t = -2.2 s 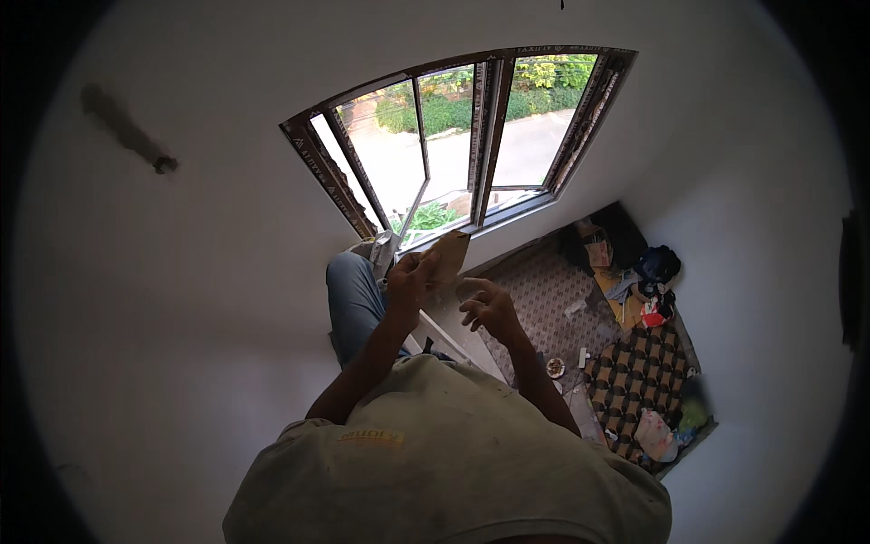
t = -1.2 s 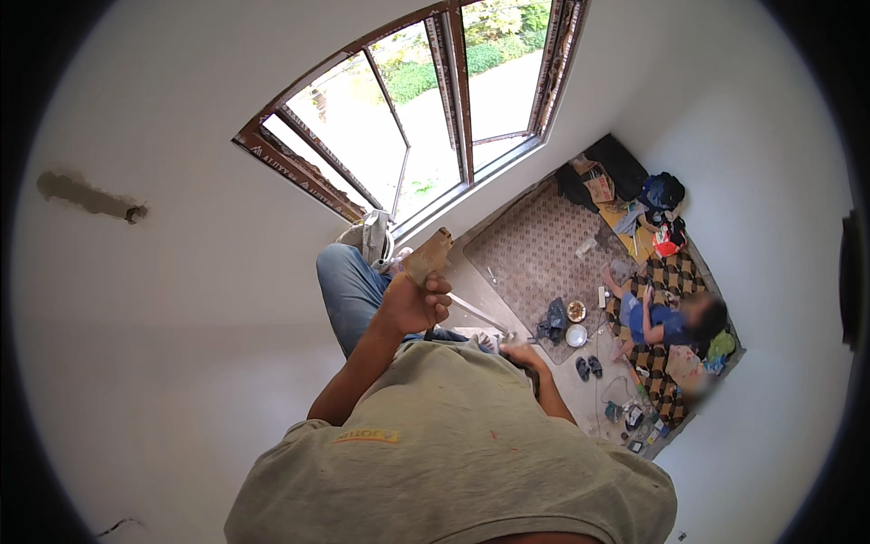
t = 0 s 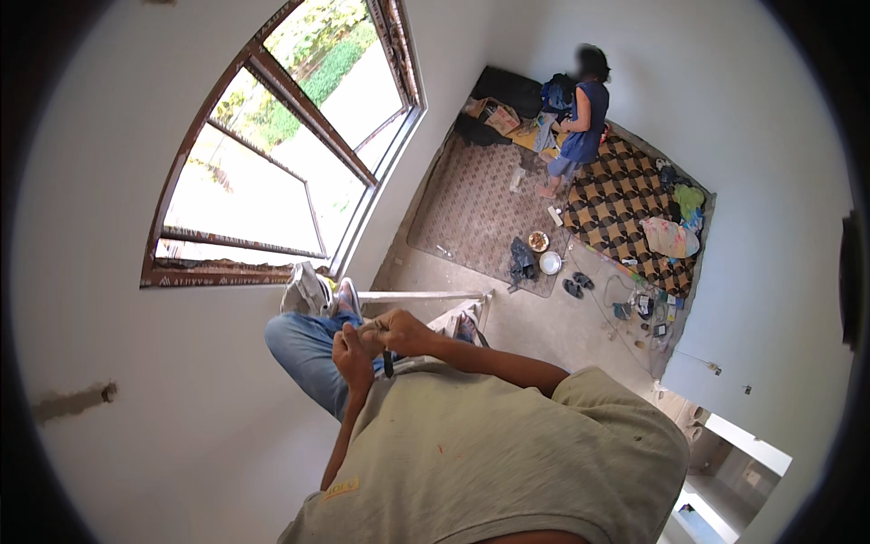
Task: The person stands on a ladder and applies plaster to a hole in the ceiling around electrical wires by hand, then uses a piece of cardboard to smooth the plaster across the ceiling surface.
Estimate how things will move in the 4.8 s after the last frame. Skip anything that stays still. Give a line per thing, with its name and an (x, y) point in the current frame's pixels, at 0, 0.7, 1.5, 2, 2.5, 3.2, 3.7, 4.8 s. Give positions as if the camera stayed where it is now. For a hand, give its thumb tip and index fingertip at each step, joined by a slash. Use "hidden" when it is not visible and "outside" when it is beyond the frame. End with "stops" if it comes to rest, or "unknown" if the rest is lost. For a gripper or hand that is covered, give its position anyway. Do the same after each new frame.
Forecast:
brown cardboard piece: (370, 333) (366, 290) (411, 278) (384, 273) (236, 75) hidden outside (156, 1)
small dark-handled putty knife: (387, 359) (289, 328) hidden hidden hidden hidden hidden hidden
left hand: (346, 326)/(361, 341) (295, 314)/(307, 328) (401, 339)/(396, 339) (383, 340)/(376, 333) (309, 325)/(291, 324) (305, 320)/(294, 324) stops
right hand: (369, 335)/(370, 339) (364, 278)/(362, 286) (414, 262)/(413, 267) (387, 263)/(382, 266) (243, 67)/(245, 65) unknown

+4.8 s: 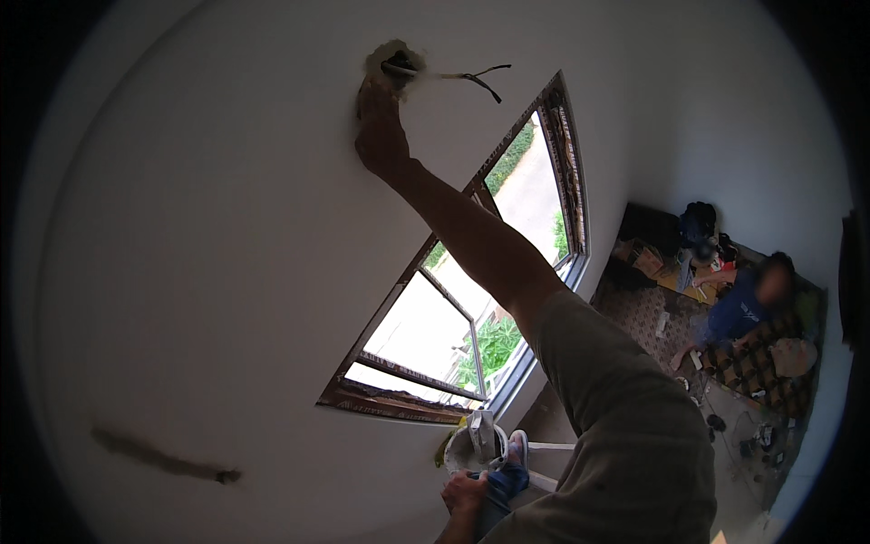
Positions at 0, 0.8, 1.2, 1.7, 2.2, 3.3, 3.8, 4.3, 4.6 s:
brown cardboard piece: (368, 95) (370, 109) (369, 100) (400, 120) (375, 100) (396, 39) (359, 57) (333, 75) (343, 48)
right hand: (369, 125)/(368, 84) (369, 134)/(369, 96) (372, 126)/(365, 90) (392, 140)/(398, 104) (374, 129)/(378, 93) (377, 60)/(384, 39) (353, 82)/(355, 57) (336, 98)/(332, 67) (347, 64)/(352, 48)

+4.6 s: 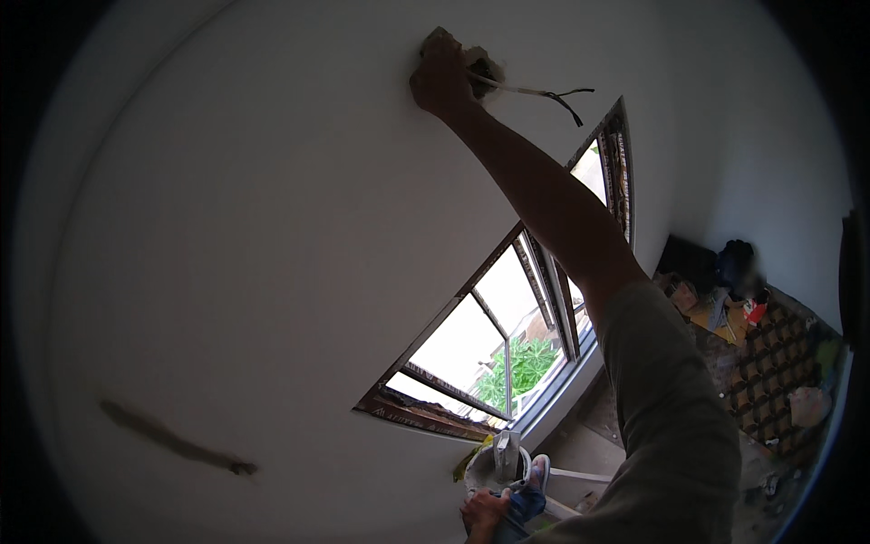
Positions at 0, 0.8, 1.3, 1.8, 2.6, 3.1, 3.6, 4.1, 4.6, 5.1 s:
brown cardboard piece: (435, 41) (471, 37) (451, 45) (432, 68) (460, 48) (476, 34) (460, 50) (447, 98) (492, 115) (514, 94)
right hand: (438, 58)/(444, 42) (456, 59)/(463, 38) (447, 74)/(453, 42) (431, 104)/(435, 66) (448, 82)/(458, 46) (460, 56)/(466, 41) (448, 77)/(456, 51) (450, 131)/(460, 95) (475, 133)/(482, 105) (503, 108)/(507, 82)

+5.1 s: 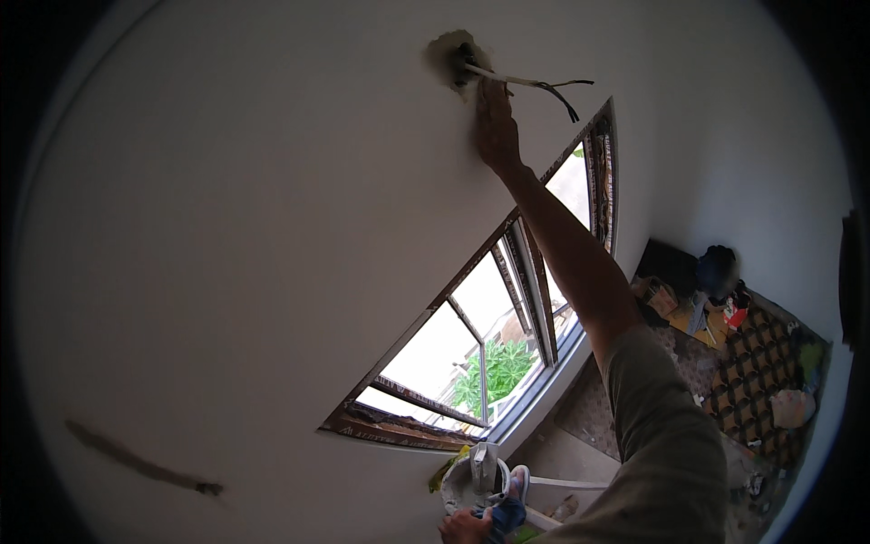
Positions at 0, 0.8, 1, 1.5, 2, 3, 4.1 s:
brown cardboard piece: (489, 90) (482, 48) (476, 47) (482, 60) (489, 73) (474, 39) (472, 36)
right hand: (477, 106)/(483, 76) (486, 72)/(474, 42) (487, 77)/(473, 49) unknown

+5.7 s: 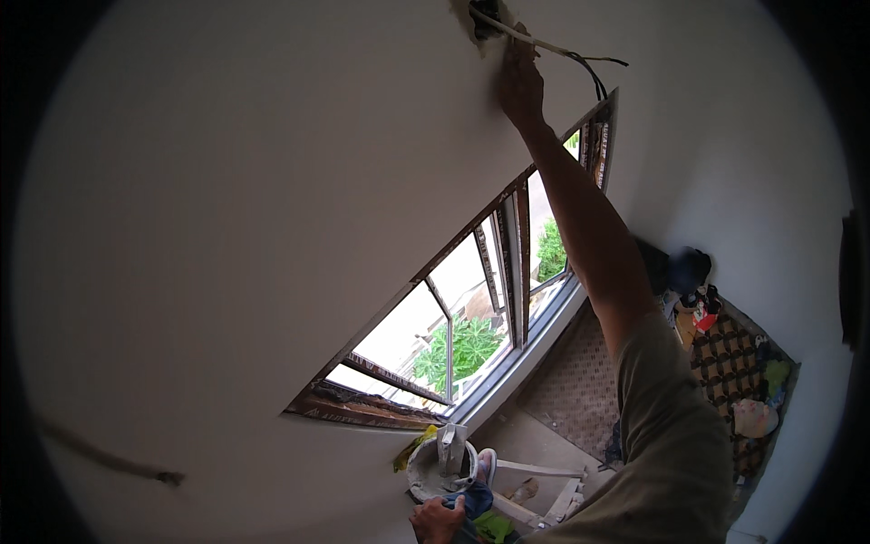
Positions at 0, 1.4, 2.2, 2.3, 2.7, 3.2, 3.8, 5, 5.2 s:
brown cardboard piece: (518, 37) outside outside (390, 7) (470, 65) (607, 498) (621, 491) (568, 497) (518, 494)
small dark-handled putty knife: hidden hidden hidden hidden hidden hidden (474, 509) (449, 482) (510, 484)
left hand: (461, 502)/(442, 510) (456, 503)/(440, 504) (463, 494)/(449, 498) (451, 505)/(438, 509) (454, 492)/(435, 496) (453, 492)/(436, 493) (524, 506)/(501, 502) (465, 490)/(450, 483) (513, 485)/(506, 489)
right hand: (501, 62)/(512, 35) outside outside (389, 50)/(390, 0) (464, 104)/(470, 63) (608, 495)/(609, 498) (627, 486)/(624, 485) (578, 484)/(566, 481) (524, 486)/(513, 481)

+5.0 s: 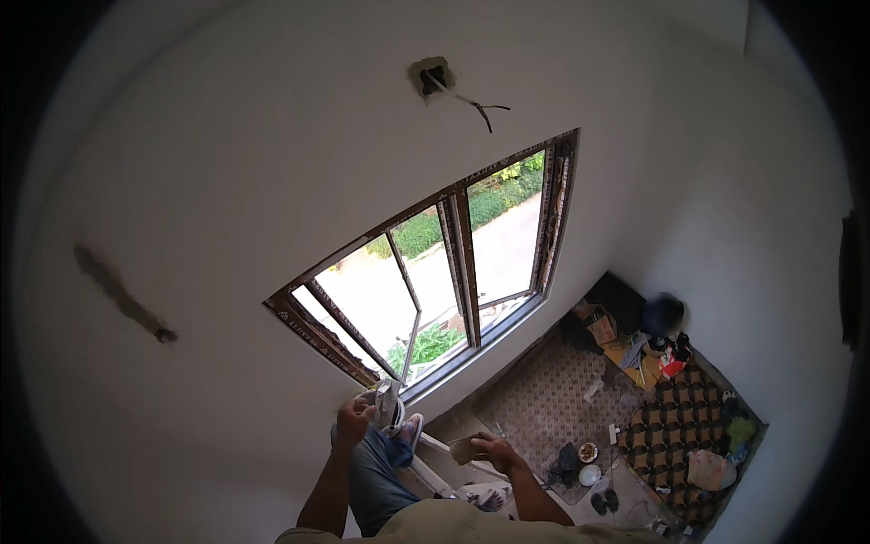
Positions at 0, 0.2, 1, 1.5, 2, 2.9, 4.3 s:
brown cardboard piece: (465, 450) (419, 428) (366, 429) stops
small dark-handled putty knife: (367, 398) (413, 413) (437, 91) (437, 90) stops
left hand: (377, 406)/(368, 402) (417, 418)/(414, 427) (360, 419)/(353, 428) stops
right hand: (474, 438)/(467, 436) (423, 416)/(418, 414) (434, 101)/(435, 78) (433, 83)/(435, 88) (438, 83)/(440, 82) (441, 87)/(437, 81) (452, 97)/(433, 76)

